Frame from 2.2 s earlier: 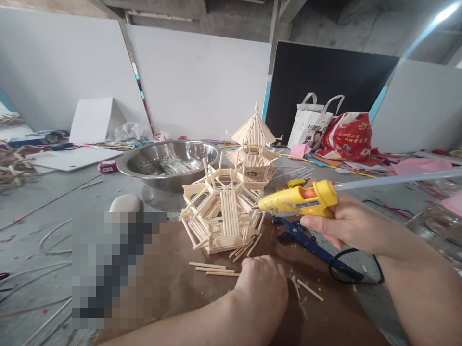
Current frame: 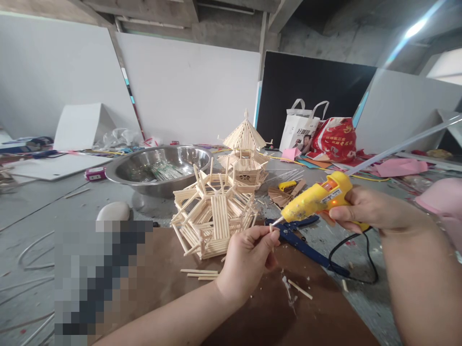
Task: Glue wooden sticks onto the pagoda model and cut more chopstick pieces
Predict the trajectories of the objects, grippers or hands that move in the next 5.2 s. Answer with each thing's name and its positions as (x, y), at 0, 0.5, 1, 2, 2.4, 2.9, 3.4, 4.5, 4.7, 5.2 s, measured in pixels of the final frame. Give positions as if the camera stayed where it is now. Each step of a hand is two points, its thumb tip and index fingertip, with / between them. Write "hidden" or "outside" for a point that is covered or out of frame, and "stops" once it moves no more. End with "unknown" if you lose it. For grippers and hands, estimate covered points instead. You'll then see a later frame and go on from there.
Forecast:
yellow hot glue gun: (321, 197) (311, 184) (297, 198) hidden hidden hidden hidden (299, 207) stops
short wooden stick: (271, 232) (277, 246) (274, 243) (258, 203) (240, 204) (237, 205) stops
left hand: (279, 233)/(279, 248) (286, 239)/(280, 247) (279, 232)/(267, 245) (300, 278)/(301, 283) (294, 299)/(282, 297) (292, 299)/(282, 299) stops
right hand: (329, 216)/(332, 222) (306, 188)/(309, 195) (292, 195)/(301, 202) (266, 214)/(264, 211) (245, 210)/(248, 208) (239, 209)/(242, 209) stops

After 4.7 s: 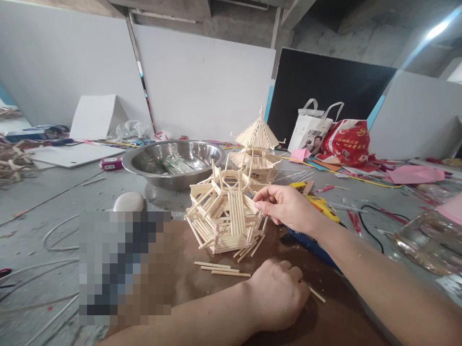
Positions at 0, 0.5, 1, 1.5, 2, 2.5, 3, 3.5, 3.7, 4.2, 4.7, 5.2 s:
unfinished wooden pagoda tier: (227, 213) (227, 213) (227, 213) (227, 213) (227, 213) (227, 213) (228, 213) (227, 213) (228, 213) (234, 210) (237, 210) (241, 204)
left hand: (303, 300)/(294, 298) (303, 300)/(294, 298) (303, 300)/(294, 298) (302, 300)/(294, 297) (302, 300)/(294, 297) (305, 298)/(294, 297) (281, 267)/(278, 263) (281, 266)/(272, 252) (281, 266)/(270, 249) (272, 269)/(268, 264) (269, 283)/(269, 277) (249, 226)/(231, 237)
right hand: (257, 206)/(256, 206) (257, 204)/(256, 206) (257, 204)/(256, 207) (257, 205)/(256, 207) (256, 205)/(255, 207) (267, 185)/(264, 186) (252, 174)/(251, 180) (247, 178)/(251, 186) (247, 178)/(255, 186) (256, 181)/(262, 192) (259, 183)/(265, 194) (265, 189)/(266, 195)

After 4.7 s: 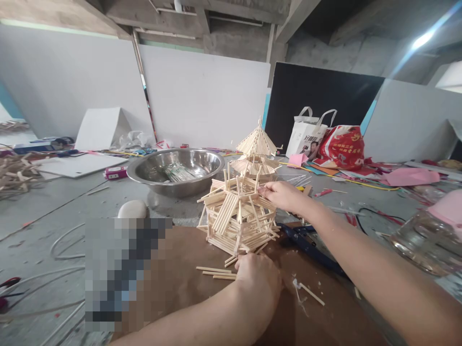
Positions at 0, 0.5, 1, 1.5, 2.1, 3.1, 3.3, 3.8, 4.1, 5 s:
left hand: (270, 286)/(269, 281) (248, 230)/(231, 240) (239, 223)/(228, 235) (239, 221)/(229, 236) (242, 220)/(226, 233) (239, 223)/(227, 237) (240, 224)/(227, 238) (241, 225)/(227, 236) (243, 224)/(228, 236) (238, 219)/(226, 233)
right hand: (258, 189)/(263, 199) (264, 194)/(265, 200) (268, 196)/(266, 200) (268, 197)/(266, 199) (257, 217)/(246, 208) (255, 221)/(242, 211) (254, 223)/(242, 213) (257, 222)/(245, 214) (256, 229)/(243, 224) (256, 230)/(244, 226)

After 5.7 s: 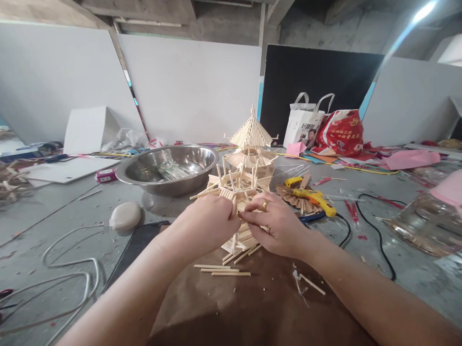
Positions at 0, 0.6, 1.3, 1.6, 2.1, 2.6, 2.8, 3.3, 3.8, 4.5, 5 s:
yellow hot glue gun: (315, 198) (315, 198) (315, 198) (315, 198) (315, 198) (315, 198) (315, 198) (312, 195) (315, 187) (309, 185) (315, 188)
left hand: (231, 216)/(221, 231) (230, 221)/(205, 236) (309, 296)/(297, 285) (321, 323)/(310, 309) (326, 337)/(317, 319) (295, 284)/(292, 278) (282, 269)/(282, 267) (282, 273)/(285, 274) (290, 275)/(287, 277) (296, 270)/(291, 271) (297, 273)/(292, 275)
right hand: (252, 225)/(239, 223) (259, 215)/(245, 214) (307, 203)/(301, 204) (303, 225)/(301, 229) (280, 253)/(265, 242) (290, 261)/(292, 263) (300, 265)/(303, 267) (314, 198)/(313, 196) (324, 196)/(323, 193) (313, 194)/(311, 195) (313, 196)/(317, 195)

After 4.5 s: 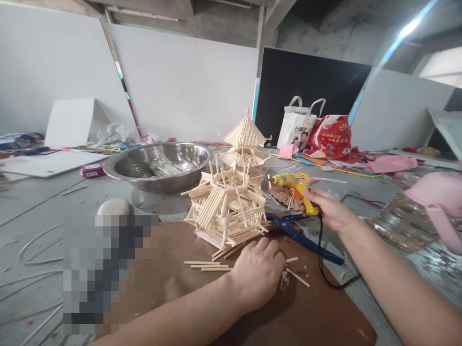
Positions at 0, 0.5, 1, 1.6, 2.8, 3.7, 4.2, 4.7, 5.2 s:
yellow hot glue gun: (297, 185) (303, 188) (310, 183) (310, 188) (288, 186) (287, 186) (289, 186) (293, 186) (296, 185)
right hand: (302, 193)/(300, 195) (302, 196)/(305, 195) (309, 190)/(311, 188) (299, 203)/(295, 199) (286, 192)/(287, 201) (285, 194)/(286, 203) (286, 193)/(289, 202) (290, 194)/(295, 203) (294, 194)/(300, 203)

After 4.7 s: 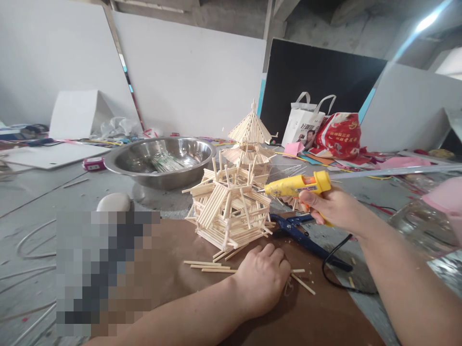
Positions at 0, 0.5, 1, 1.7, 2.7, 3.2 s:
yellow hot glue gun: (302, 186) (306, 186) (311, 187) (319, 188) (328, 191) (332, 201)
short wooden stick: (296, 271) (296, 271) (296, 270) (298, 262) (282, 240) (281, 238)
left hand: (287, 275)/(282, 276) (287, 274)/(282, 276) (287, 273)/(281, 275) (287, 268)/(285, 271) (285, 247)/(288, 244) (284, 245)/(287, 243)
right hand: (299, 196)/(303, 204) (303, 195)/(309, 205) (308, 195)/(313, 205) (317, 198)/(326, 211) (328, 203)/(335, 215) (340, 214)/(350, 223)

